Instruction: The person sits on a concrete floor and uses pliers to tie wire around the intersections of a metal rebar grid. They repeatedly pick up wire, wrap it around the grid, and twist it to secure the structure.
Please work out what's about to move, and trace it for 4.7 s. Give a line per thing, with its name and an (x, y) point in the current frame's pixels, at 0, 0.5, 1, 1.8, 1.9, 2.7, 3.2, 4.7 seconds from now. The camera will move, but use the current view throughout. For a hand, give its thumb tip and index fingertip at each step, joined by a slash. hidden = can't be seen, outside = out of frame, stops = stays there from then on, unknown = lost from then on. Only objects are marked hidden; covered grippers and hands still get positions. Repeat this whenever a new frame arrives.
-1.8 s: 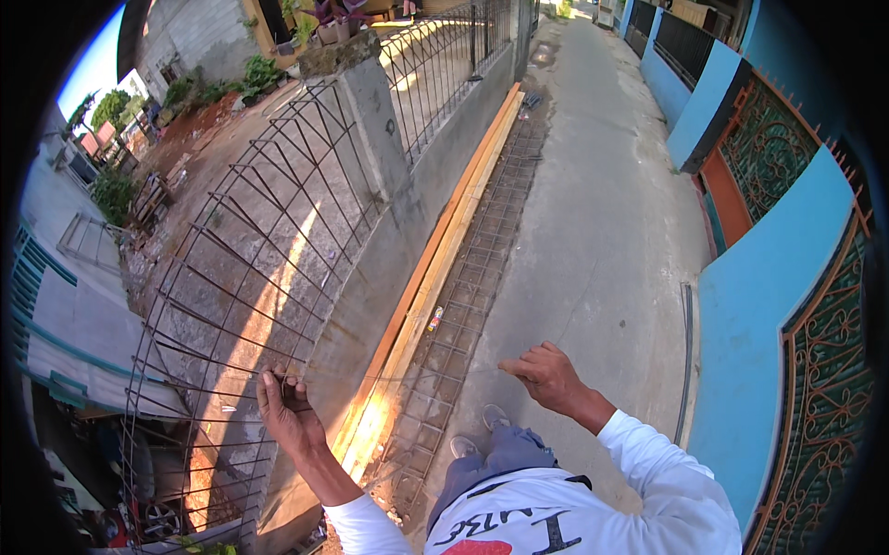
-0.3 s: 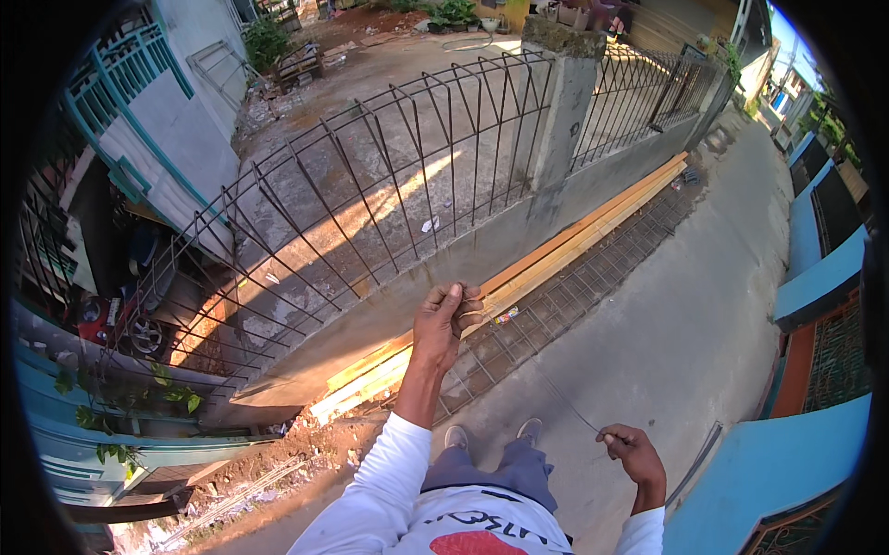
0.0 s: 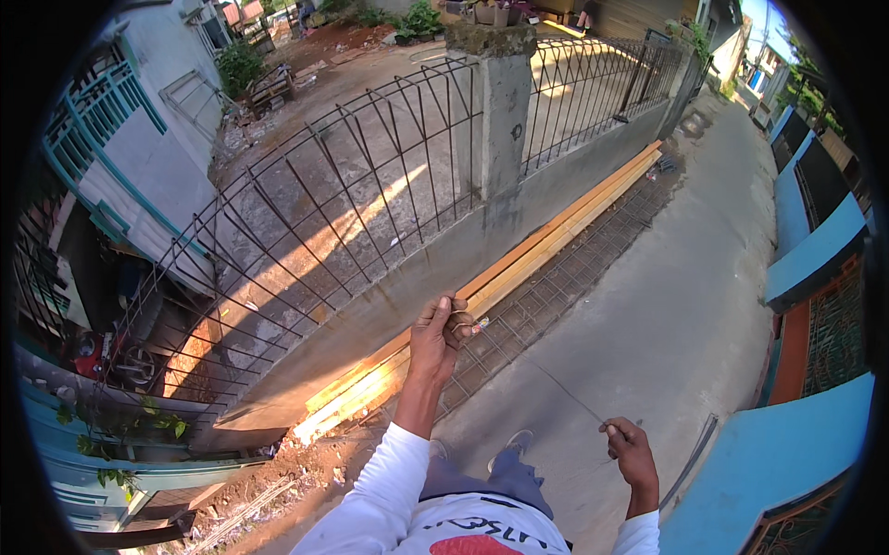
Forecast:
thin metal tie wire: (542, 372) (656, 359) (683, 316) (704, 265) (705, 266) (726, 237) (725, 207) (707, 166)
left hand: (442, 303)/(452, 296) (574, 255)/(578, 257) (630, 220)/(633, 222) (676, 209)/(675, 211) (679, 207)/(678, 209) (687, 186)/(688, 190) (683, 161)/(684, 165) (654, 124)/(654, 126)
right hand: (609, 431)/(603, 433) (698, 431)/(686, 443) (713, 389)/(702, 401) (731, 328)/(726, 334) (729, 329)/(724, 335) (767, 286)/(763, 295) (769, 256)/(765, 260) (738, 192)/(737, 200)

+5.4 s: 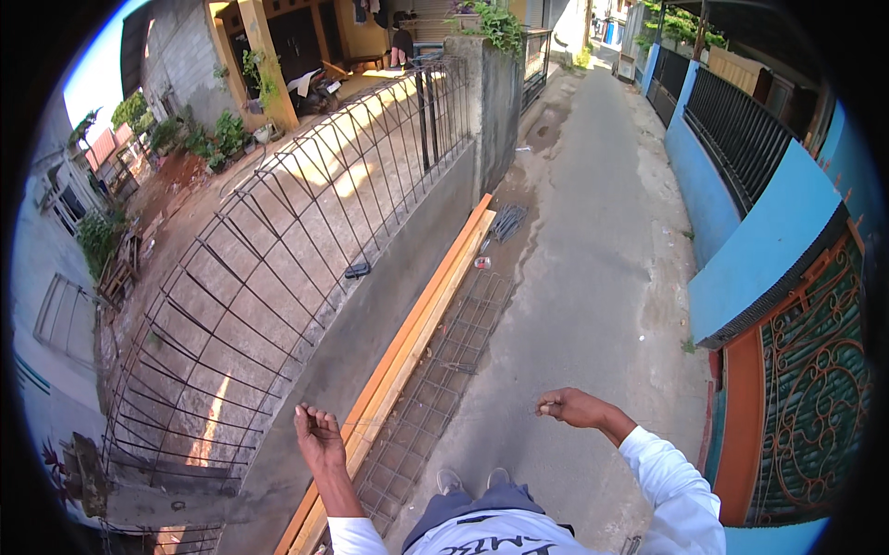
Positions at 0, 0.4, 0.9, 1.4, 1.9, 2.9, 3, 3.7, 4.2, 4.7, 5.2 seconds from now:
thin metal tie wire: (431, 416) (435, 441) (422, 457) (473, 415) (436, 426) (429, 413) (426, 415) (432, 390) (428, 404) (431, 387) (447, 360)
left hand: (296, 408)/(303, 406) (294, 409)/(300, 408) (288, 406)/(297, 404) (410, 461)/(408, 456) (339, 416)/(348, 415) (375, 394)/(387, 396) (367, 397)/(379, 400) (398, 409)/(405, 412) (375, 397)/(379, 401) (433, 417)/(431, 420) (456, 409)/(467, 412)
right hand: (541, 416)/(539, 420) (550, 440)/(536, 451) (527, 470)/(530, 477) (536, 372)/(537, 381) (482, 425)/(481, 427) (445, 411)/(444, 410) (456, 411)/(455, 412) (459, 383)/(462, 386) (467, 397)/(467, 399) (466, 349)/(453, 343) (451, 350)/(438, 355)

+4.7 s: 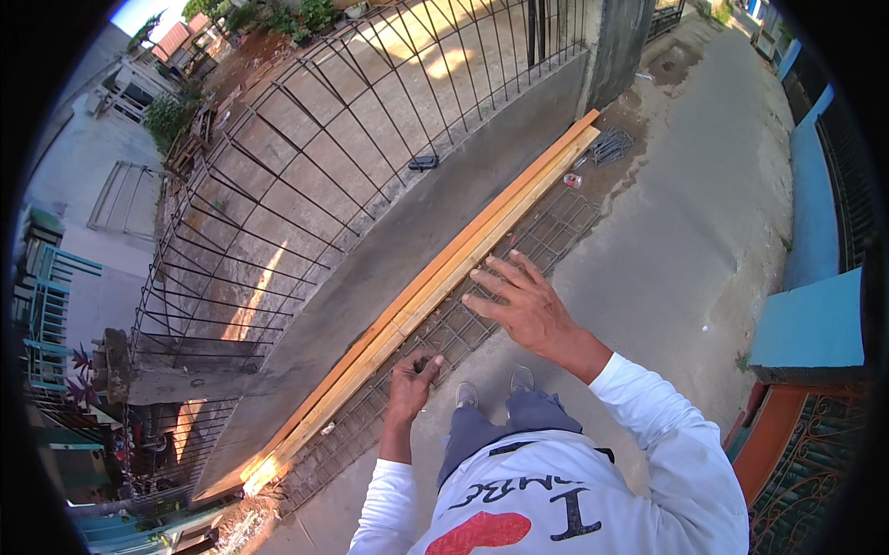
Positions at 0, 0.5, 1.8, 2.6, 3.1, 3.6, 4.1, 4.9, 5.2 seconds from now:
thin metal tie wire: (453, 326) (475, 307) (354, 336) (464, 472) (494, 453) (497, 440) (492, 449) (327, 409) (335, 394)
pliers with orange and black handles: (511, 284) (511, 284) (511, 284) (511, 284) (511, 284) (515, 286) (494, 308) (353, 369) (356, 354)
left hand: (444, 360)/(442, 362) (469, 362)/(480, 370) (361, 342)/(368, 341) (476, 421)/(479, 424) (502, 424)/(504, 427) (503, 418)/(504, 423) (489, 411)/(492, 415) (328, 395)/(333, 393) (336, 389)/(338, 386)
right hand: (493, 310)/(480, 298) (480, 299)/(465, 300) (443, 356)/(443, 358) (527, 359)/(533, 359) (528, 300)/(529, 287) (533, 297)/(526, 282) (513, 322)/(510, 320) (383, 349)/(351, 354) (391, 334)/(354, 341)

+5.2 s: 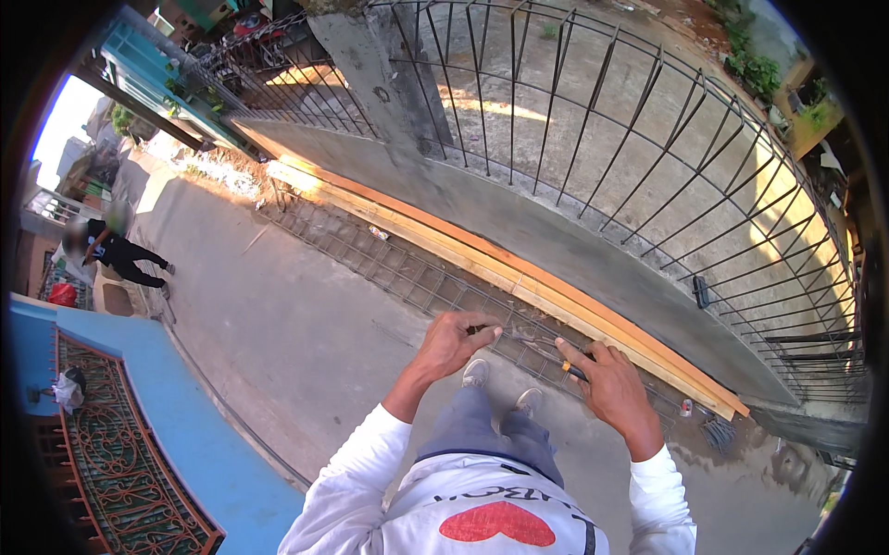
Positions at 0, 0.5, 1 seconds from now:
thin metal tie wire: (486, 329) (509, 354) (513, 363)
pliers with orange and black handles: (551, 354) (568, 377) (565, 384)
left hand: (496, 332)/(496, 326) (517, 360)/(515, 351) (525, 368)/(518, 364)
right hand: (581, 383)/(564, 344) (584, 400)/(593, 371) (575, 404)/(584, 395)

